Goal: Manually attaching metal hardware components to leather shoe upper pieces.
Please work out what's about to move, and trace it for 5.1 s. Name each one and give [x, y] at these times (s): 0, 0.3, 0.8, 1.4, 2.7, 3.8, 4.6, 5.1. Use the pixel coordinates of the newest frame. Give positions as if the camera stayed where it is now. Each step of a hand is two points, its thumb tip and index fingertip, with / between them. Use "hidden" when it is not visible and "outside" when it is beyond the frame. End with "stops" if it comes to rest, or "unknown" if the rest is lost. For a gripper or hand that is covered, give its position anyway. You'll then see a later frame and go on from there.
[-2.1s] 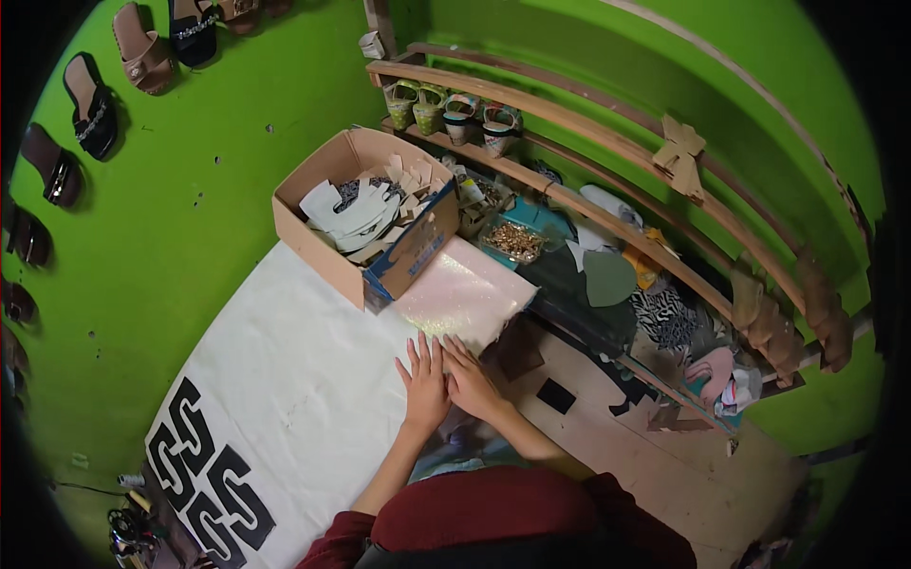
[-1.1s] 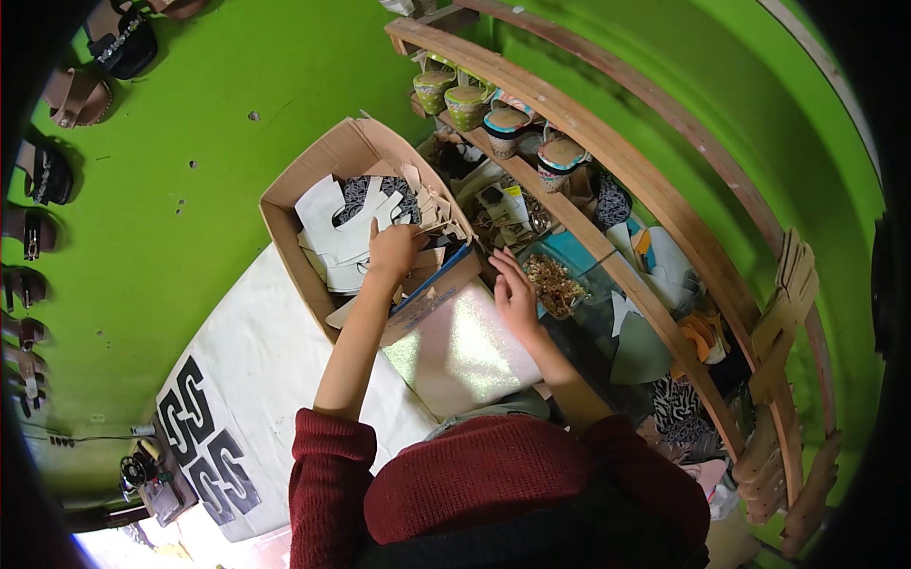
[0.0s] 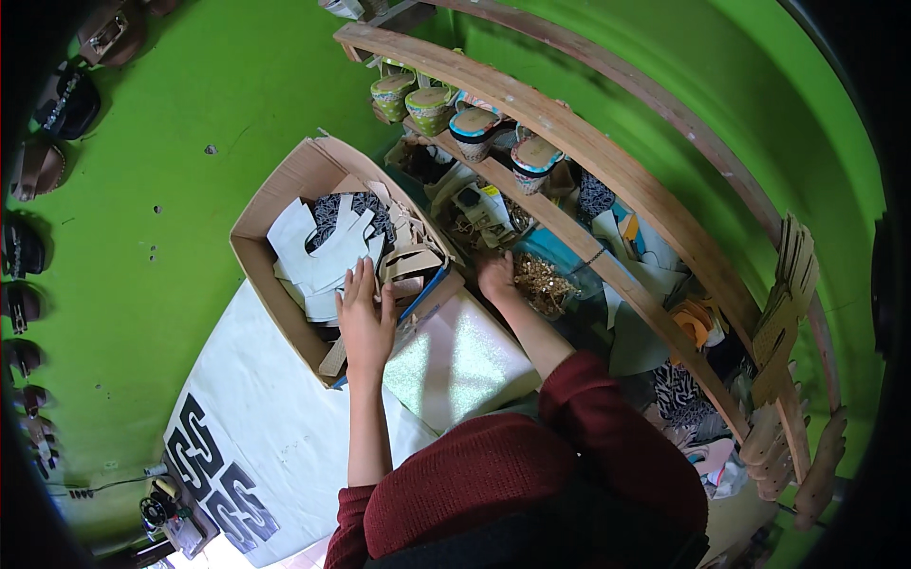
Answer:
large plastic tub of buckles and packets: [484, 216] [484, 216] [492, 217] [509, 238] [491, 369] [363, 415] [358, 422] [357, 425]
left hand: [385, 283]/[368, 261] [449, 329]/[460, 311] [489, 239]/[489, 242] [483, 262]/[490, 259] [463, 398]/[442, 373] [374, 446]/[367, 436] [376, 445]/[361, 434] [523, 359]/[526, 341]
right hand: [483, 266]/[476, 252] [488, 264]/[484, 262] [527, 257]/[513, 244] [539, 296]/[524, 282] [525, 430]/[508, 421] [428, 443]/[415, 442] [437, 436]/[421, 434] [570, 313]/[574, 305]

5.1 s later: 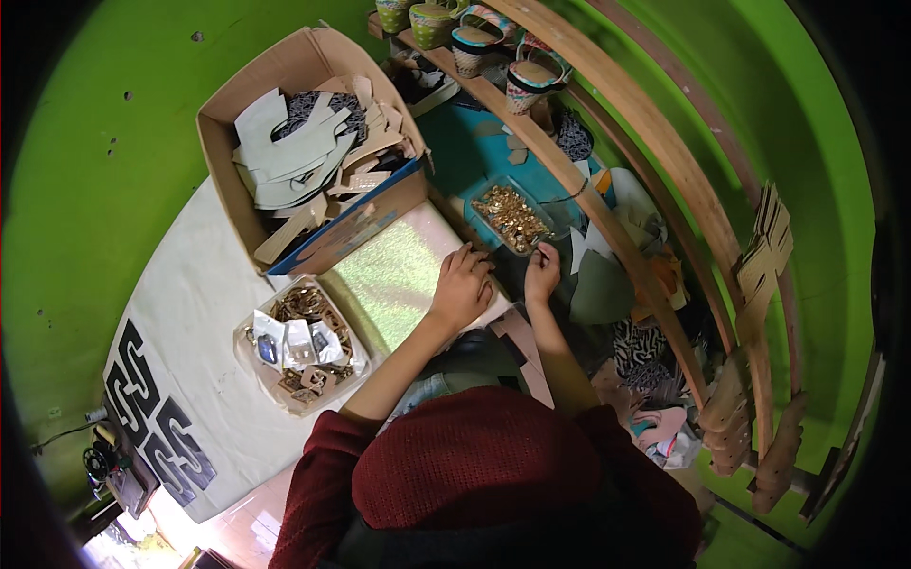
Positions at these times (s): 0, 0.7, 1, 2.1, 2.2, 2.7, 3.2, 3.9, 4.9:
large plastic tub of buckles and packets: [302, 344] [302, 344] [302, 344] [317, 328] [316, 327] [314, 328] [297, 363] [501, 246] [481, 174]
small clear tray of gold hardware: [511, 216] [506, 218] [501, 231] [426, 307] stops
left hand: [486, 285]/[491, 266] [487, 278]/[487, 265] [444, 289]/[439, 267] [290, 370]/[267, 362] [293, 372]/[274, 361] [301, 367]/[297, 353] [274, 403]/[277, 391] [438, 252]/[434, 244] [441, 166]/[434, 153]
right hand: [535, 250]/[539, 243] [526, 246]/[530, 237] [531, 259]/[532, 247] [386, 322]/[381, 308] [372, 335]/[369, 317] [349, 292]/[351, 286] [348, 329]/[344, 319] [554, 254]/[551, 248] [509, 203]/[514, 197]

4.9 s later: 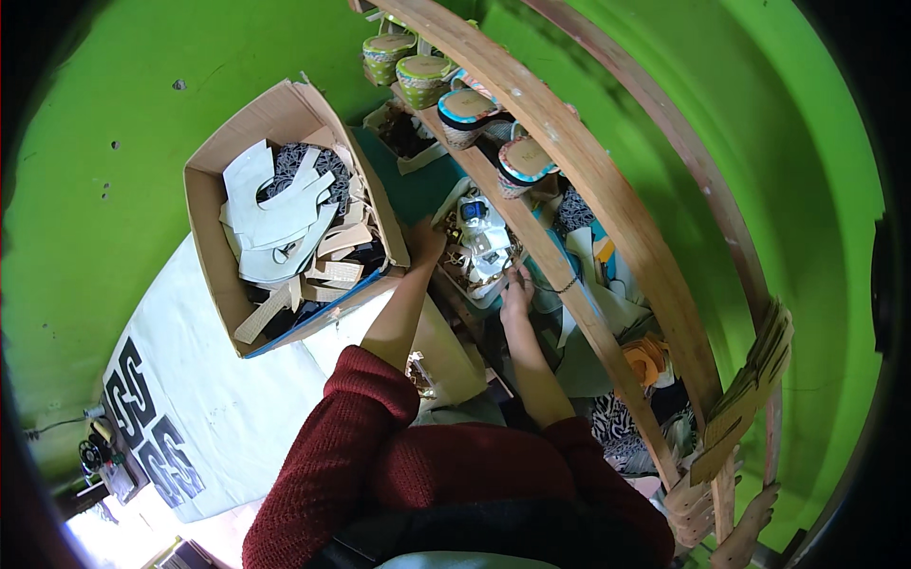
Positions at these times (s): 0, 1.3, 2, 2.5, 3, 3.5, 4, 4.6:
large plastic tub of buckles and packets: [478, 242] [443, 167] stops
small clear tray of gold hardware: [419, 376] [387, 378] [384, 365] [358, 349] stops
stack of black leather uppers with white backs: [276, 216] [276, 216] [276, 216] [276, 216] [273, 218] [283, 190] [272, 177] [261, 172]
left hand: [441, 224]/[436, 209] [383, 351]/[379, 322] [336, 382]/[343, 393] [314, 373]/[310, 362] [303, 286]/[298, 279] [291, 247]/[288, 195] [272, 234]/[272, 195] [317, 248]/[280, 192]
right hand: [507, 268]/[514, 261] [474, 267]/[472, 255] [415, 334]/[411, 305] [415, 306]/[407, 293] [321, 249]/[319, 238] [306, 151]/[311, 139] [361, 261]/[338, 235] [317, 183]/[293, 173]

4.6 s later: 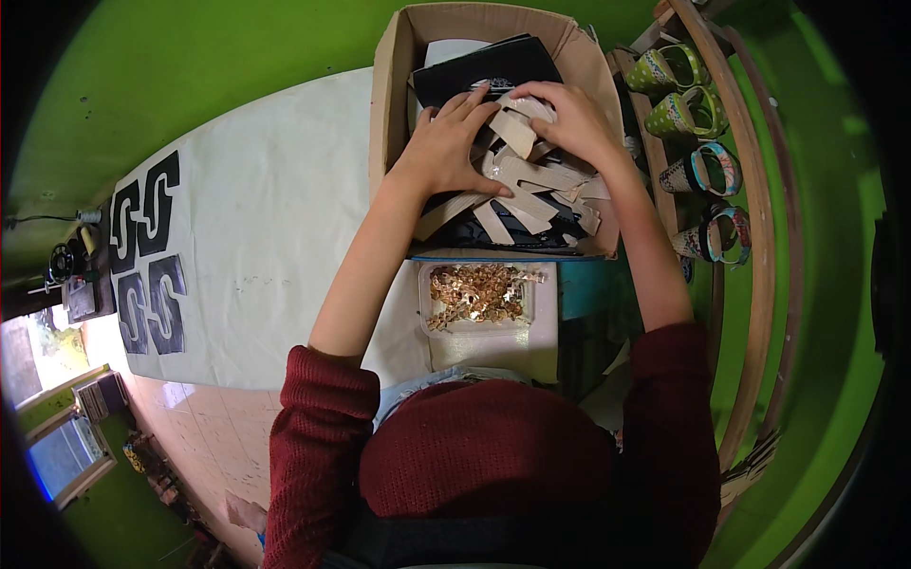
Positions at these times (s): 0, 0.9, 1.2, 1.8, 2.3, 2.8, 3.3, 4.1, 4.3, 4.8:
stack of black leather uppers with white backs: [488, 71] [485, 74] [488, 75] [480, 130] stops
glossy beige H-shaped shoe upper: hidden [509, 174] [521, 163] [563, 202] [348, 324] [343, 304] [349, 314] [340, 322] stops
left hand: [503, 181]/[496, 103] [471, 187]/[489, 122] [475, 186]/[495, 120] [466, 183]/[498, 144] [306, 317]/[305, 289] [314, 330]/[314, 310] [319, 340]/[315, 320] [423, 313]/[432, 292] [431, 305]/[435, 279] [432, 306]/[435, 279]
right hand: [539, 122]/[519, 96] [523, 195]/[504, 137] [539, 175]/[522, 139] [625, 258]/[603, 216] [406, 339]/[368, 326] [399, 320]/[365, 296] [422, 335]/[406, 320] [500, 317]/[494, 312] [501, 311]/[500, 311] [490, 303]/[490, 298]

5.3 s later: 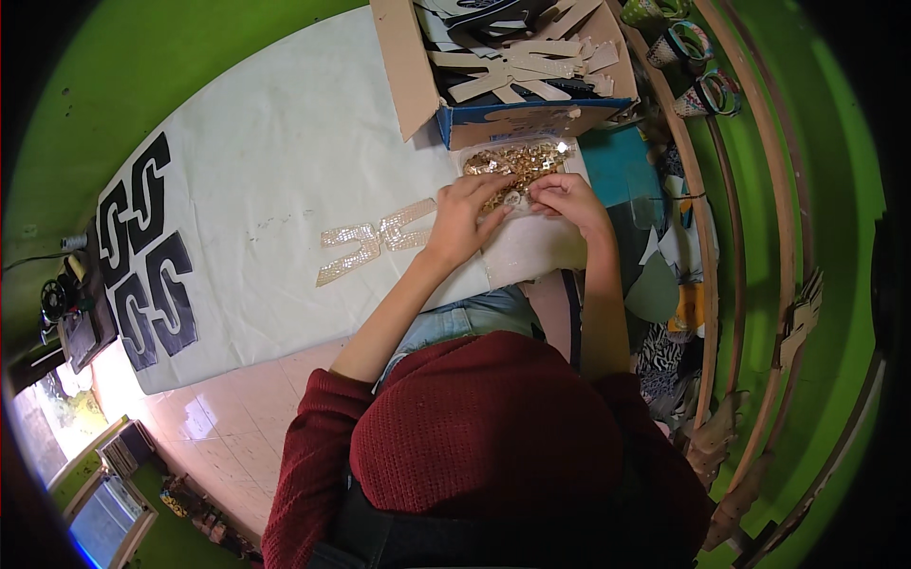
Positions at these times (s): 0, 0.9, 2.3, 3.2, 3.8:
small gold metal ornament: [521, 193] [495, 201] [399, 241] [390, 246] [389, 244]
left hand: [506, 208]/[509, 180] [490, 206]/[490, 197] [397, 251]/[387, 240] [388, 252]/[381, 249] [391, 252]/[380, 251]
right hand: [535, 192]/[530, 190] [547, 158]/[524, 166] [409, 243]/[410, 235] [397, 249]/[400, 234] [397, 249]/[391, 234]

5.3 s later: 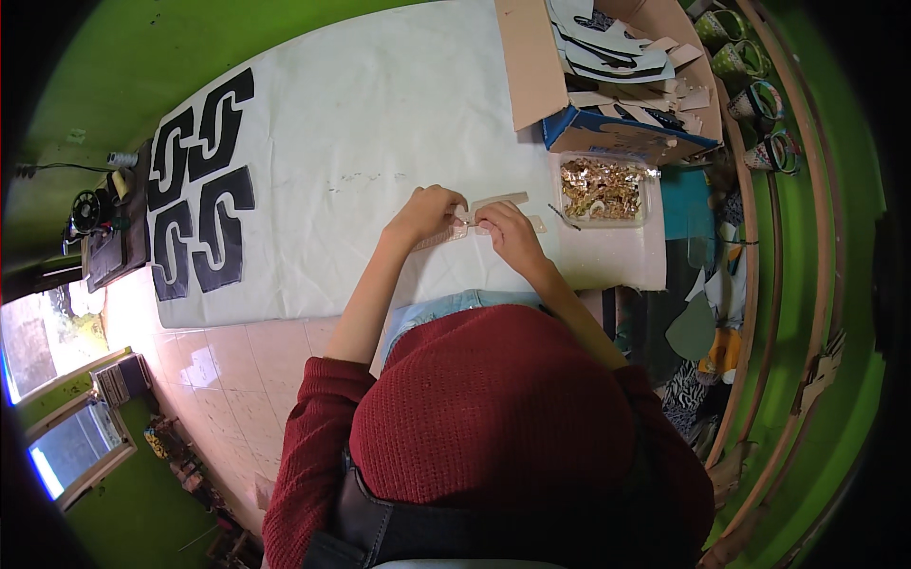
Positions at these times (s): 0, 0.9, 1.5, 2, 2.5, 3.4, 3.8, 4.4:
glossy beige H-shaped shoe upper: [470, 220] [470, 223] [467, 227] [465, 226] [465, 221] [465, 222] [469, 209] [477, 189]
small gold metal ornament: [470, 225] [471, 223] [469, 230] [467, 230] [465, 223] [464, 224] [468, 218] [479, 201]
left hand: [453, 221]/[460, 204] [462, 231]/[463, 211] [470, 242]/[463, 216] [460, 240]/[464, 220] [459, 232]/[459, 213] [452, 233]/[451, 226] [458, 220]/[456, 216] [466, 208]/[462, 200]
right hand: [488, 225]/[479, 217] [483, 222]/[479, 218] [479, 231]/[479, 224] [476, 227]/[477, 220] [475, 223]/[476, 217] [473, 228]/[471, 215] [476, 221]/[476, 214] [483, 203]/[497, 185]

